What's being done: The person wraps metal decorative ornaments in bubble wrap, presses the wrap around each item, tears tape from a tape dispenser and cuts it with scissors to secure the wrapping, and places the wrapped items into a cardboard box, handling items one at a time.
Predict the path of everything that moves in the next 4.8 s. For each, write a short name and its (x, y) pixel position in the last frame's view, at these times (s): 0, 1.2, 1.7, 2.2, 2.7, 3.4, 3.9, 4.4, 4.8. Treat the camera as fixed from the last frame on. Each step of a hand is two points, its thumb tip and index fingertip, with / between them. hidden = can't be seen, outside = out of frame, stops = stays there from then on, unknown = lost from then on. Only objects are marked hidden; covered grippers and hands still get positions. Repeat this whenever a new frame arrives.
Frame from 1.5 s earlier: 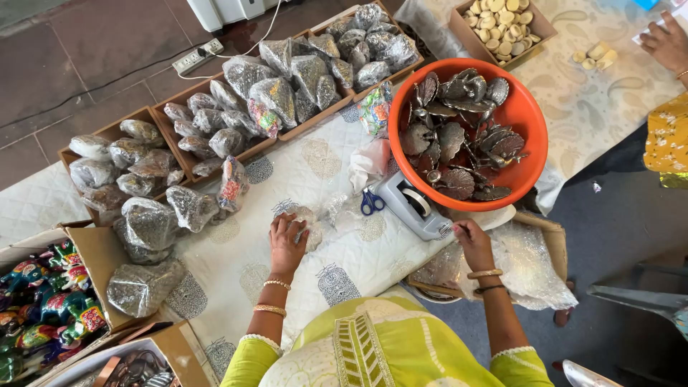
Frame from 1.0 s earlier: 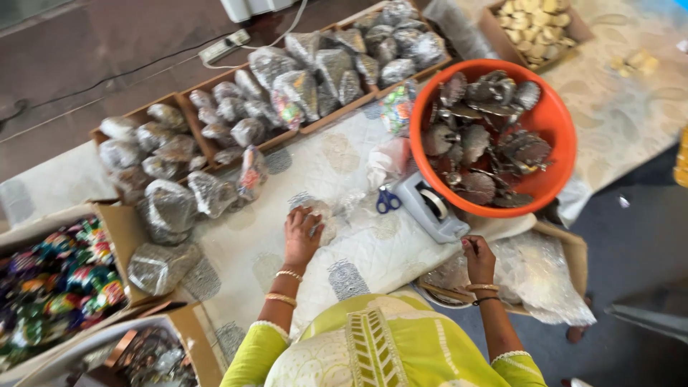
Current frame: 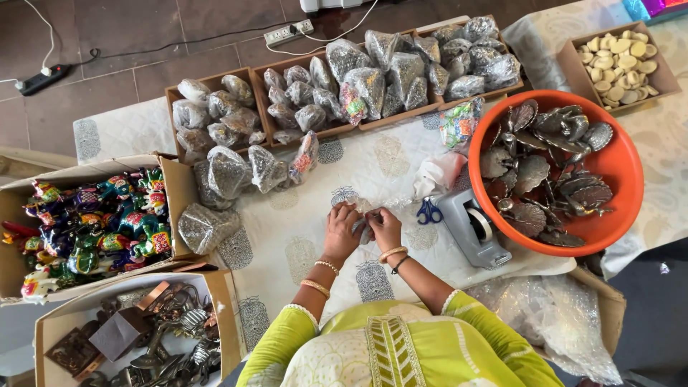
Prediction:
small ornament in clear bubble wrap: (362, 220) (362, 221) (363, 220) (365, 220) (374, 224) stops
left hand: (362, 224)/(361, 216) (364, 226)/(362, 213) (366, 228)/(362, 215) (368, 229)/(362, 220) (370, 231)/(380, 211) (372, 235)/(377, 211) (372, 232)/(383, 220) (373, 235)/(387, 222) (374, 235)/(389, 223)
right hand: (368, 215)/(367, 216) (369, 225)/(373, 213) (371, 226)/(374, 213) (406, 229)/(411, 224) (386, 229)/(398, 206) (387, 216)/(385, 212) (393, 228)/(395, 220) (393, 211)/(397, 203) (387, 219)/(388, 208)

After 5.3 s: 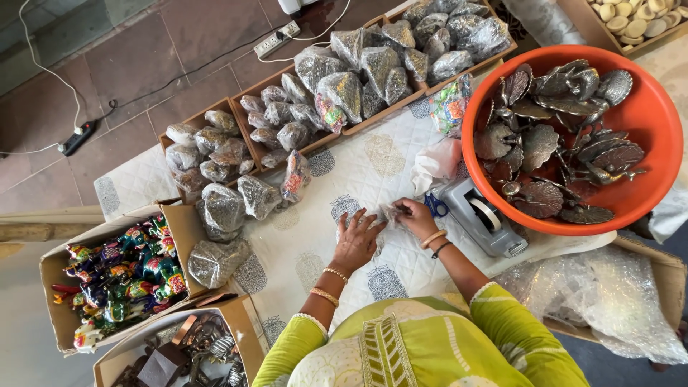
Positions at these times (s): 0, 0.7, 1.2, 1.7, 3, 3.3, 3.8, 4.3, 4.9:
right hand: (395, 215)/(391, 207) (387, 233)/(381, 225) (385, 225)/(382, 221) (385, 228)/(386, 225) (389, 197)/(389, 196) (380, 214)/(379, 197) (382, 226)/(384, 211) (389, 215)/(393, 206) (397, 222)/(391, 207)

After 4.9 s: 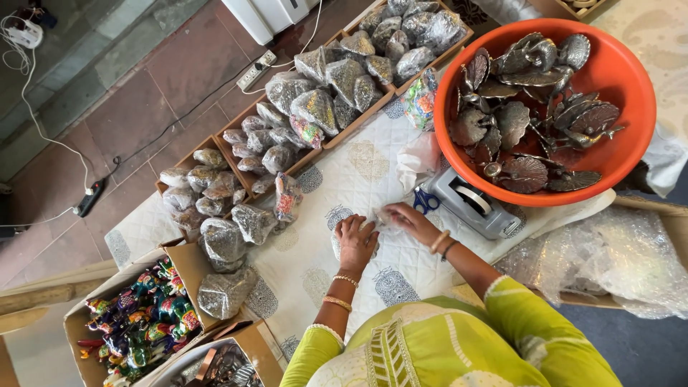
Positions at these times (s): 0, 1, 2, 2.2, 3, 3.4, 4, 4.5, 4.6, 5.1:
right hand: (391, 222)/(383, 208) (380, 230)/(372, 221) (373, 210)/(372, 209) (372, 199)/(375, 202) (381, 217)/(382, 217) (381, 220)/(380, 217) (390, 228)/(387, 220) (396, 226)/(395, 217) (418, 225)/(419, 217) (505, 225)/(507, 218)

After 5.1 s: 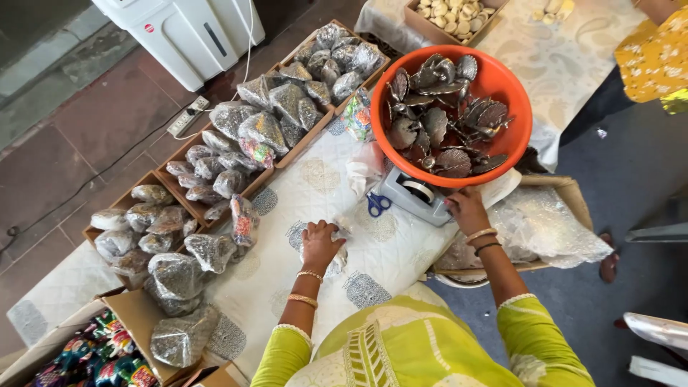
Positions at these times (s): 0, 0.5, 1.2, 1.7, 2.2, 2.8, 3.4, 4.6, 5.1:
right hand: (448, 204)/(448, 198) (447, 206)/(447, 202) (452, 216)/(454, 216) (459, 216)/(458, 216) (351, 240)/(353, 240) (336, 233)/(339, 232) (342, 235)/(339, 229) (341, 239)/(342, 235) (348, 240)/(335, 226)

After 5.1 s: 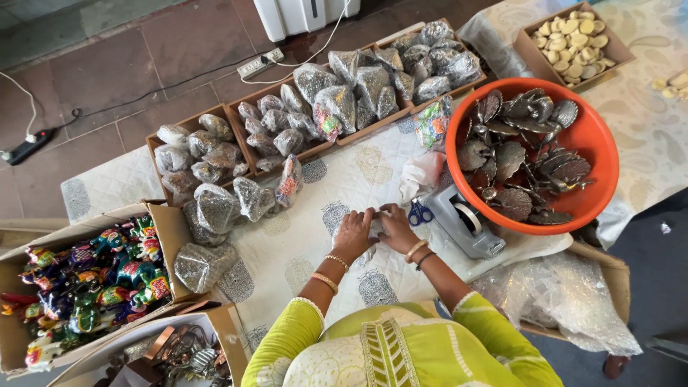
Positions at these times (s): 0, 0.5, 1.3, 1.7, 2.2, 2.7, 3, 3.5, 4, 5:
small ornament in clear bubble wrap: (368, 235) (370, 239) (366, 259) (371, 268) (372, 268) (372, 268) (372, 265) (372, 266) (372, 266) (366, 264)
left hand: (377, 241)/(373, 212) (379, 236)/(372, 217) (377, 236)/(370, 225) (371, 235)/(366, 233) (366, 230)/(364, 228) (360, 247)/(358, 239) (360, 231)/(355, 222) (371, 234)/(368, 226) (367, 237)/(367, 234) (360, 233)/(362, 228)
right hand: (379, 237)/(373, 219) (381, 240)/(385, 220) (386, 239)/(381, 231) (381, 237)/(379, 232) (375, 238)/(377, 234) (377, 237)/(375, 235) (376, 235)/(374, 234) (375, 232)/(378, 227) (373, 242)/(375, 233) (463, 212)/(468, 209)

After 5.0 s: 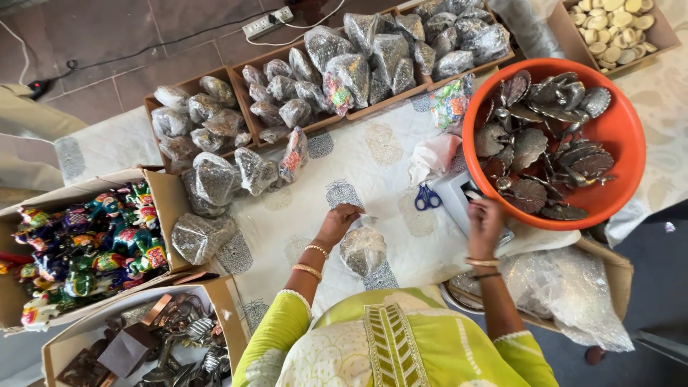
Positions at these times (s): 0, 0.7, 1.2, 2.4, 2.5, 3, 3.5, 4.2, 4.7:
right hand: (468, 205)/(474, 202) (494, 234)/(501, 231) (405, 230)/(404, 218) (496, 220)/(494, 219) (506, 226)/(507, 224) (508, 240)/(509, 239) (513, 248)/(520, 242) (429, 250)/(428, 246) (368, 213)/(368, 209)

